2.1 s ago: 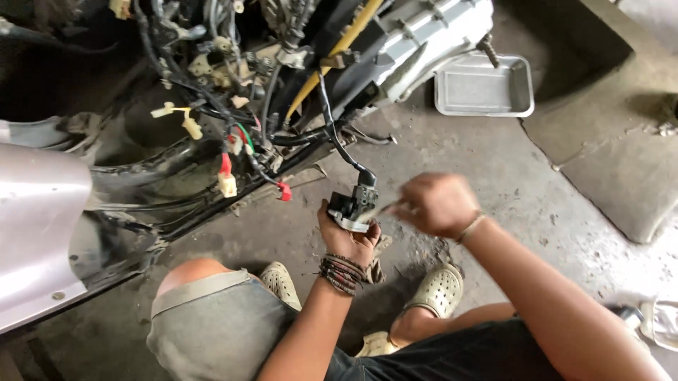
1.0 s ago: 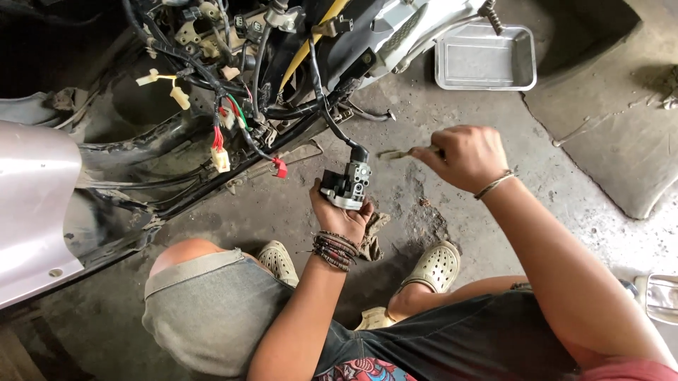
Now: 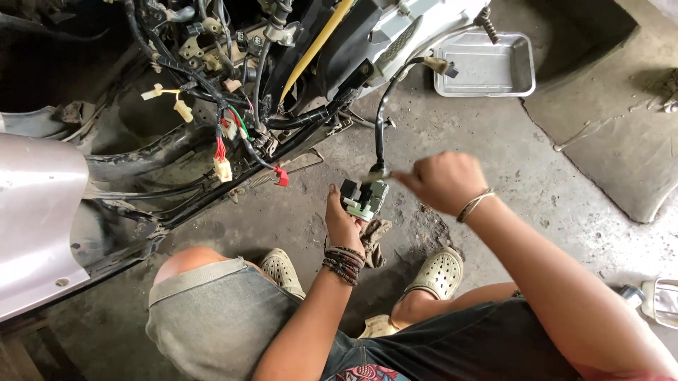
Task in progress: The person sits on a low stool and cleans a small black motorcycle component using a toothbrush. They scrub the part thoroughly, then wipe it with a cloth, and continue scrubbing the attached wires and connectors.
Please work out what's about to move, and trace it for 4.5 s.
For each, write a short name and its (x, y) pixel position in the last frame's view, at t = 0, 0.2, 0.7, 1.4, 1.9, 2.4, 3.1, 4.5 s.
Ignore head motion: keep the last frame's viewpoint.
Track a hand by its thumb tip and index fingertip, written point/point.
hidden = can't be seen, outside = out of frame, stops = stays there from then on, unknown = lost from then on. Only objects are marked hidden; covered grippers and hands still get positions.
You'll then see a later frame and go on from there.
black ignition switch with cable: (366, 196) (368, 194) (369, 190) (359, 184) (365, 183) (380, 144) (357, 112) (346, 106)
dirty pale toothbrush: (394, 175) (406, 163) (391, 175) (390, 184) (410, 165) (460, 112) (435, 77) (420, 89)
left hand: (332, 185)/(337, 187) (335, 182)/(345, 187) (345, 184)/(350, 193) (333, 176)/(339, 182) (347, 171)/(343, 183) (364, 130)/(352, 132) (351, 84)/(336, 89) (325, 90)/(319, 87)
right hand: (395, 177)/(428, 194) (403, 166)/(437, 179) (394, 177)/(419, 202) (392, 188)/(419, 204) (418, 168)/(450, 189) (468, 113)/(477, 149) (446, 76)/(467, 117) (427, 95)/(450, 119)

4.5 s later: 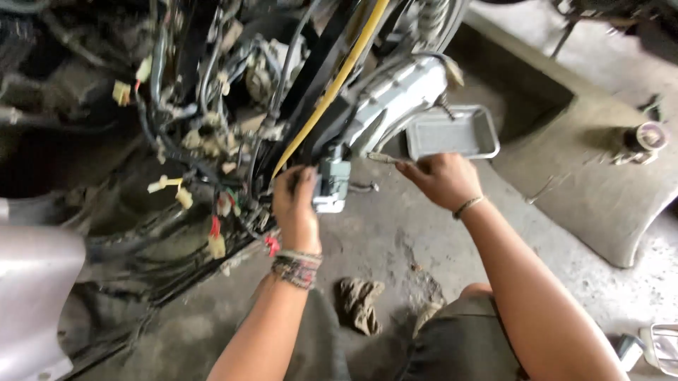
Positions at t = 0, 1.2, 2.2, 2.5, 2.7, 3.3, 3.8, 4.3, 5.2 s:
black ignition switch with cable: (332, 182) (330, 176) (343, 188) (339, 186) (347, 192) (351, 194) (329, 190) (322, 192) (328, 190)
dirty pale toothbrush: (397, 162) (402, 144) (390, 156) (405, 143) (375, 163) (366, 157) (372, 157) (388, 157) (407, 147)
left hand: (313, 170)/(308, 166) (310, 159)/(307, 164) (332, 168)/(322, 173) (324, 167)/(320, 174) (337, 171)/(328, 175) (343, 177)/(329, 176) (319, 175)/(309, 176) (310, 176)/(299, 176) (294, 176)/(301, 181)
right hand: (403, 167)/(426, 186) (407, 148)/(429, 170) (397, 163)/(418, 172) (408, 149)/(432, 160) (381, 167)/(403, 185) (368, 158)/(386, 182) (375, 162)/(401, 182) (394, 160)/(412, 178) (409, 154)/(420, 170)

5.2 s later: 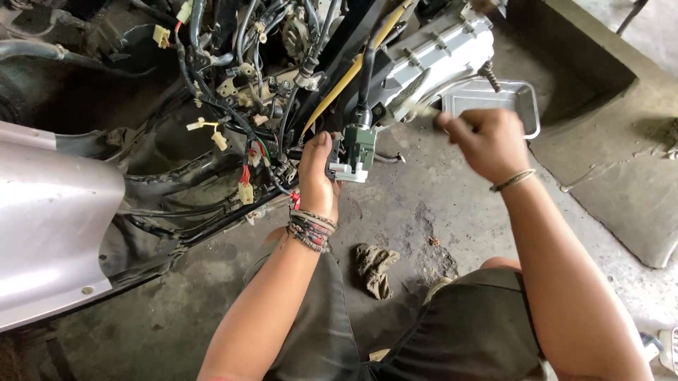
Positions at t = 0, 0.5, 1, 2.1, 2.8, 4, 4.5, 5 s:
black ignition switch with cable: (354, 151) (369, 162) (361, 157) (380, 171) (378, 167) (388, 158) (375, 162) (358, 153)
dirty pale toothbrush: (439, 115) (424, 134) (409, 158) (410, 157) (409, 152) (419, 129) (431, 126) (411, 144)
left hand: (321, 132)/(327, 141) (338, 138)/(349, 148) (325, 132)/(350, 144) (358, 143)/(362, 153) (354, 138)/(363, 151) (360, 142)/(367, 136) (360, 136)/(358, 136) (326, 130)/(331, 127)
right hand: (440, 123)/(449, 141) (426, 132)/(440, 156) (401, 159)/(432, 177) (394, 169)/(407, 168) (387, 168)/(412, 178) (401, 146)/(418, 165) (412, 141)/(421, 126) (418, 142)/(446, 152)

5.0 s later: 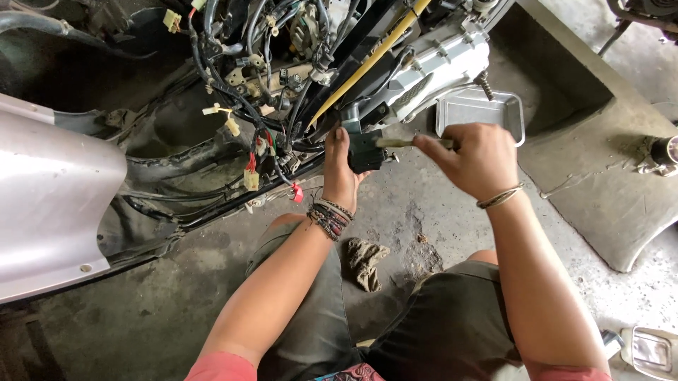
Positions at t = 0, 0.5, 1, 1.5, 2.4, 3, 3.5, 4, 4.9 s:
black ignition switch with cable: (364, 148) (359, 159) (359, 156) (359, 160) (362, 168) (376, 182) (374, 179) (371, 179) (390, 194)
dirty pale toothbrush: (413, 143) (390, 171) (389, 168) (411, 154) (422, 142) (401, 163) (435, 137) (437, 118) (488, 93)
left hand: (338, 124)/(339, 123) (342, 146)/(343, 139) (340, 141)/(350, 140) (339, 138)/(335, 136) (347, 149)/(341, 140) (348, 155)/(361, 137) (338, 145)/(372, 136) (347, 137)/(383, 144) (378, 163)/(385, 150)
right hand: (420, 142)/(445, 153) (387, 170)/(410, 175) (392, 164)/(413, 178) (416, 153)/(445, 159) (429, 141)/(452, 148) (403, 163)/(418, 171) (427, 135)/(449, 140) (433, 118)/(450, 120) (469, 104)/(460, 111)

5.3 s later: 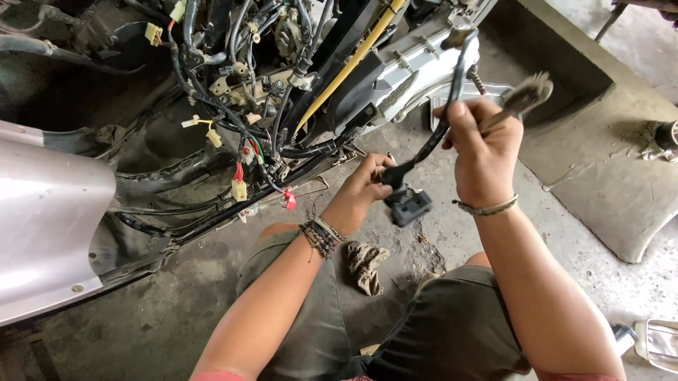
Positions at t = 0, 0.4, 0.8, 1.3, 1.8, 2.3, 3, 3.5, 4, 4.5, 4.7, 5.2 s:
black ignition switch with cable: (406, 201) (388, 197) (374, 201) (381, 205) (391, 192) (372, 227) (359, 224) (361, 231) (361, 234) (362, 225) stops
dirty pale toothbrush: (509, 110) (424, 138) (396, 159) (463, 93) (481, 96) (431, 140) (400, 164) (412, 146) (445, 144) (407, 163) stops
left hand: (393, 186)/(397, 168) (390, 158)/(401, 171) (374, 163)/(384, 172) (389, 179)/(393, 183) (391, 187)/(404, 192) (380, 167)/(400, 182) (373, 172)/(393, 186) (379, 184)/(391, 206) (376, 185)/(390, 195) (371, 179)/(382, 199) (365, 181)/(376, 201) (364, 178)/(377, 197)
right hand: (450, 104)/(439, 113) (391, 137)/(390, 146) (398, 156)/(414, 156) (460, 100)/(464, 122) (435, 125)/(434, 134) (395, 159)/(400, 160) (392, 153)/(422, 175) (411, 143)/(450, 151) (436, 136)/(462, 160) (395, 166)/(440, 172) (402, 161)/(447, 165) (402, 160)/(445, 170)

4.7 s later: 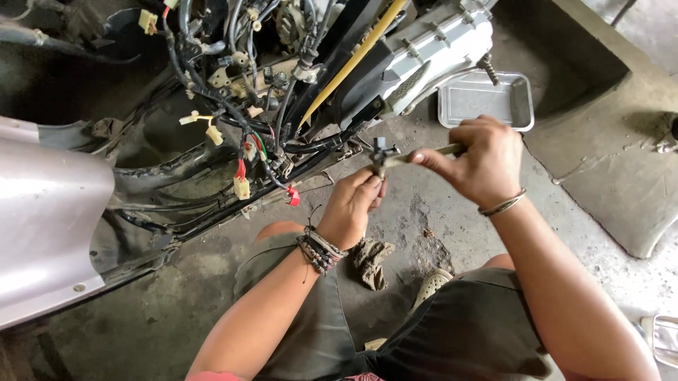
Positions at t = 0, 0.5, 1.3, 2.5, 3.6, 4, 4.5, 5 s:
black ignition switch with cable: (367, 225) (367, 228) (368, 228) (373, 216) (379, 216) stops
dirty pale toothbrush: (417, 156) (420, 157) (441, 140) (419, 142) (428, 136) (420, 143) (422, 142) (414, 154)
left hand: (376, 180)/(387, 201) (374, 177)/(389, 197) (377, 171)/(383, 190) (369, 174)/(382, 185) (376, 175)/(385, 187) (380, 179)/(385, 188) (374, 173)/(381, 186) (387, 176)/(396, 187)
right hand: (414, 158)/(461, 163) (414, 157)/(458, 167) (435, 134)/(466, 159) (413, 140)/(453, 163) (423, 131)/(467, 153) (407, 140)/(444, 158) (420, 141)/(464, 160) (406, 156)/(448, 170)

